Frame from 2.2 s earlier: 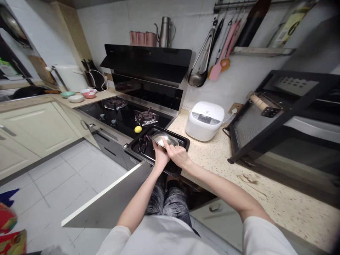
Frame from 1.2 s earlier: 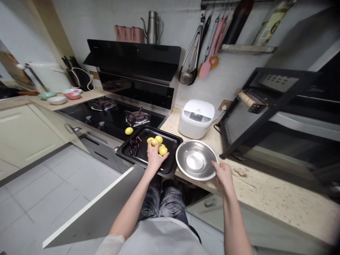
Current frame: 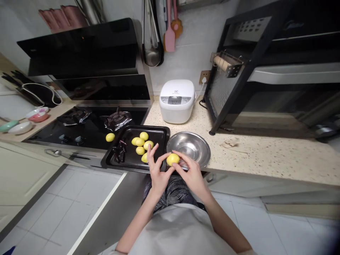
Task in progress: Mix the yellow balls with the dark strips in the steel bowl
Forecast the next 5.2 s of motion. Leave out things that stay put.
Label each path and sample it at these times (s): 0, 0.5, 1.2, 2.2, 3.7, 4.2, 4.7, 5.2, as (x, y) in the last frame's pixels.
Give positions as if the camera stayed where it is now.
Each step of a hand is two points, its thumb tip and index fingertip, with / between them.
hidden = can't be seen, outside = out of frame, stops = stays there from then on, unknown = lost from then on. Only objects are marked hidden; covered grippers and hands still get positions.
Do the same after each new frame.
yellow ball: (173, 159) (187, 152) stops
yellow ball: (145, 158) (149, 157) (175, 149) (180, 154) stops
yellow ball: (148, 145) (148, 145) (148, 145) hidden (185, 142) (182, 144) (189, 144) (189, 144)
yellow ball: (140, 142) (140, 142) (140, 142) (140, 142) (159, 154) (159, 154) (178, 157) (197, 150)
left hand: (175, 162)/(171, 155) (152, 159)/(150, 154) (178, 152)/(176, 147) (162, 145)/(163, 139) (162, 154)/(164, 148) (160, 159)/(162, 150) (177, 163)/(178, 154) (173, 161)/(176, 155)
right hand: (173, 163)/(171, 152) (187, 155)/(186, 150) (189, 154)/(187, 151) (191, 153)/(186, 150) (185, 146)/(183, 139) (183, 147)/(180, 140) (175, 160)/(174, 151) (198, 152)/(195, 147)

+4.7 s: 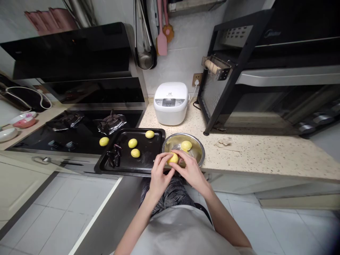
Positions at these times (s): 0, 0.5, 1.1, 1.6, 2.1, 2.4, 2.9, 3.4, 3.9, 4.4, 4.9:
yellow ball: (173, 159) (192, 151) stops
yellow ball: (135, 153) (135, 153) (136, 153) (145, 153) (174, 158) (184, 158) (190, 159) stops
yellow ball: (133, 143) (133, 143) (133, 143) (133, 143) (133, 143) (133, 143) (133, 143) (133, 143) (135, 143) (174, 146) (177, 146)
left hand: (173, 165)/(173, 155) (168, 163)/(171, 157) (140, 156)/(138, 148) (148, 156)/(146, 150) (178, 163)/(176, 155) (180, 166)/(179, 158) (174, 166)/(177, 160) (144, 150)/(144, 143) (137, 145)/(138, 139) (173, 151)/(177, 143) (174, 149)/(180, 146)
right hand: (171, 162)/(169, 153) (193, 153)/(190, 148) (193, 152)/(189, 147) (188, 156)/(184, 153) (180, 165)/(175, 155) (185, 163)/(182, 154) (191, 160)/(190, 158) (189, 159)/(189, 157) (188, 161)/(186, 160) stops

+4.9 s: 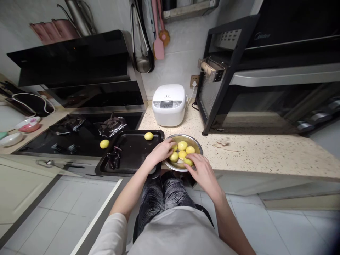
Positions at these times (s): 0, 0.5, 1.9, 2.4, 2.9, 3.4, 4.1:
yellow ball: (149, 136) (150, 136) (177, 161) stops
left hand: (173, 150)/(179, 146) (149, 141)/(154, 136) (177, 165)/(180, 158) (184, 164)/(185, 160) (180, 163)/(179, 156) (113, 154)/(120, 145) (131, 146)/(133, 144)
right hand: (185, 163)/(184, 160) (186, 162)/(183, 159) (187, 159)/(188, 159) (189, 159)/(188, 157) (188, 160)/(186, 158) (185, 161)/(184, 158) (192, 158)/(190, 156)

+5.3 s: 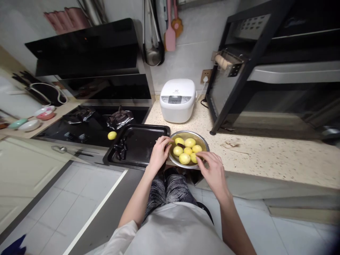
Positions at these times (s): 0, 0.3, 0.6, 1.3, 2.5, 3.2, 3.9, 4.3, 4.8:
dark strip: hidden hidden hidden (169, 144) (181, 152) stops
dark strip: hidden hidden hidden (136, 152) hidden (180, 152) (190, 154) stops
left hand: (171, 144)/(175, 143) (135, 148)/(138, 145) (128, 149)/(128, 146) (164, 147)/(167, 148) (160, 146)/(164, 141) (173, 155)/(176, 156) (159, 156)/(163, 154) (139, 151)/(141, 149) (119, 154)/(117, 150)
right hand: (198, 158)/(195, 157) (193, 158)/(191, 158) (191, 159)/(189, 158) (192, 158)/(189, 158) (192, 158)/(190, 158) (191, 158)/(186, 150) (190, 156)/(192, 155) stops

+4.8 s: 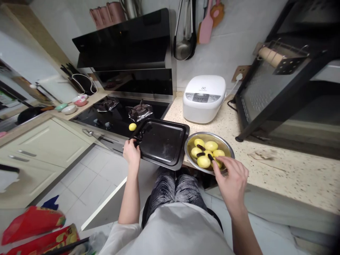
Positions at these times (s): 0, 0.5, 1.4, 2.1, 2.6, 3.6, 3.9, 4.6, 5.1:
dark strip: (137, 142) (150, 145) (219, 155) stops
dark strip: hidden hidden hidden hidden hidden (201, 162) (217, 147) stops
dark strip: hidden hidden hidden hidden hidden hidden (137, 146) (138, 145) (149, 141)
left hand: (137, 146)/(136, 141) (150, 146)/(149, 142) (192, 166)/(197, 162) (157, 144)/(160, 139) (133, 145)/(140, 139) (197, 165)/(204, 160) (169, 151)/(174, 147) (135, 146)/(139, 144) (148, 143)/(151, 140)
right hand: (214, 161)/(215, 159) (212, 163)/(210, 160) (225, 160)/(223, 159) (223, 159)/(223, 157) (221, 160)/(220, 159) (208, 164)/(201, 161) (222, 148)/(216, 147) (222, 148)/(216, 146) (225, 155)/(221, 153)

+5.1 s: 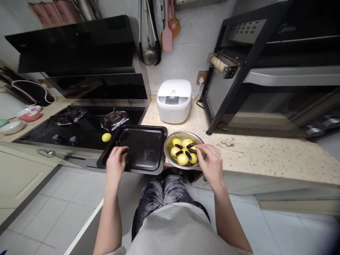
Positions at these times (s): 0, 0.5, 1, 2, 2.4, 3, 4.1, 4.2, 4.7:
dark strip: (125, 150) (181, 143) stops
dark strip: hidden hidden hidden (118, 144) (125, 141) (178, 146) (186, 143) stops
left hand: (125, 152)/(129, 148) (176, 142)/(184, 143) (177, 142)/(185, 147) (119, 146)/(119, 144) (125, 143)/(127, 142) (176, 148)/(180, 148) (182, 141)/(187, 140) (173, 139)/(178, 137) (120, 142)/(126, 137)
right hand: (198, 149)/(194, 148) (193, 157)/(188, 156) (196, 157)/(192, 156) (191, 158)/(188, 157) (193, 157)/(189, 156) (197, 157)/(193, 156) (198, 156)/(195, 155) (198, 156)/(195, 155) (194, 157)/(191, 156)

